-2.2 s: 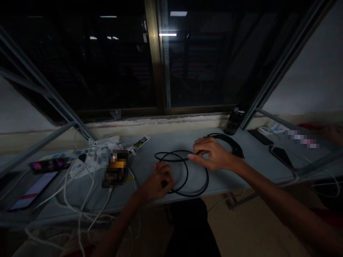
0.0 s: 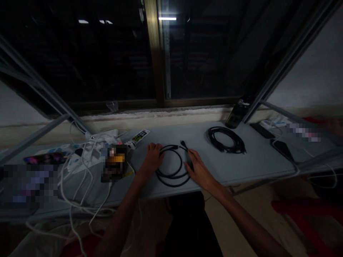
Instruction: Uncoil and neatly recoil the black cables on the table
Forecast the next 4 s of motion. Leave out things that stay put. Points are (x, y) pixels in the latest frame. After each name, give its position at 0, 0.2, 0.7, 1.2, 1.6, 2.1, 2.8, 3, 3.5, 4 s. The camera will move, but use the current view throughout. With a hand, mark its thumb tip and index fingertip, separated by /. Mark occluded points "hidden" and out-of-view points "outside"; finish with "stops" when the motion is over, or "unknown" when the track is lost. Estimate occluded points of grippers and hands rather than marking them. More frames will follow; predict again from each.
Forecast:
black cable: (173, 165) (174, 165) (173, 158) (179, 162) (185, 174) (185, 165) (168, 157) (169, 157) (172, 156) (177, 154)
left hand: (163, 153)/(162, 150) (164, 151)/(163, 151) (160, 136)/(162, 133) (167, 149)/(162, 137) (167, 143)/(171, 145) (177, 150)/(175, 145) unknown
right hand: (186, 163)/(186, 151) (189, 160)/(187, 150) (182, 144)/(183, 144) (194, 140)/(186, 143) (188, 141)/(184, 147) (191, 133)/(189, 143) (175, 146)/(173, 142) (173, 147)/(172, 139) (194, 144)/(194, 146) (200, 150)/(200, 152)

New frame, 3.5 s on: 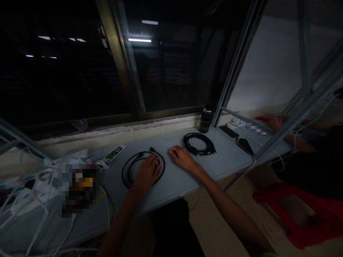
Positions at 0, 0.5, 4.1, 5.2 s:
black cable: hidden hidden (263, 199) (189, 190)
left hand: (160, 165)/(160, 157) (157, 164)/(160, 161) (197, 144)/(200, 146) (164, 179)/(163, 171)
right hand: (170, 153)/(170, 155) (175, 158)/(176, 159) unknown

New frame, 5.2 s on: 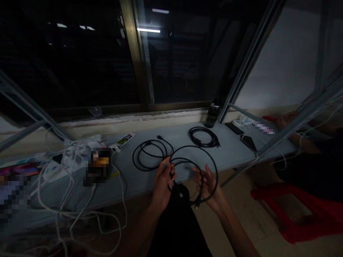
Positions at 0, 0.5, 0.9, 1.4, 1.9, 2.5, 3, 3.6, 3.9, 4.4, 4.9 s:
black cable: (193, 175) (195, 197) (188, 200) (167, 181) (153, 152) (151, 155) (147, 147) stops
right hand: (204, 167)/(195, 169) (226, 185)/(202, 187) (205, 186)/(199, 193) (188, 161)/(184, 165) (163, 142)/(163, 143) (162, 146)/(160, 143) (156, 138)/(156, 139) (165, 133)/(163, 132) (166, 134)/(165, 134) (177, 131)/(177, 127) (192, 133)/(192, 132)

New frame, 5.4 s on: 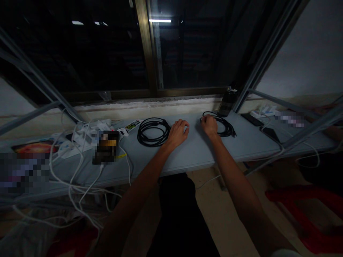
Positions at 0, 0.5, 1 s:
black cable: (220, 125) (215, 118) (213, 118)
left hand: (187, 129)/(188, 128) (194, 128)/(193, 125) (190, 122)/(190, 119)
right hand: (204, 118)/(203, 119) (195, 112)/(198, 114) (187, 117)/(190, 116)

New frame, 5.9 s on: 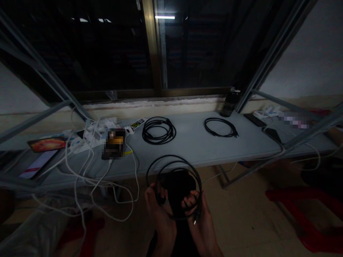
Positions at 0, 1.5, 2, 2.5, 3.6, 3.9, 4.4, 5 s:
black cable: (174, 186) (192, 194) (194, 120) (162, 128) (159, 130) stops
left hand: (152, 186)/(155, 187) (183, 214)/(186, 204) (167, 148)/(162, 141) (152, 114)/(149, 112) (189, 126)/(188, 120) stops
right hand: (201, 193)/(193, 195) (214, 195)/(206, 214) (203, 116)/(193, 136) (149, 140)/(156, 136) unknown

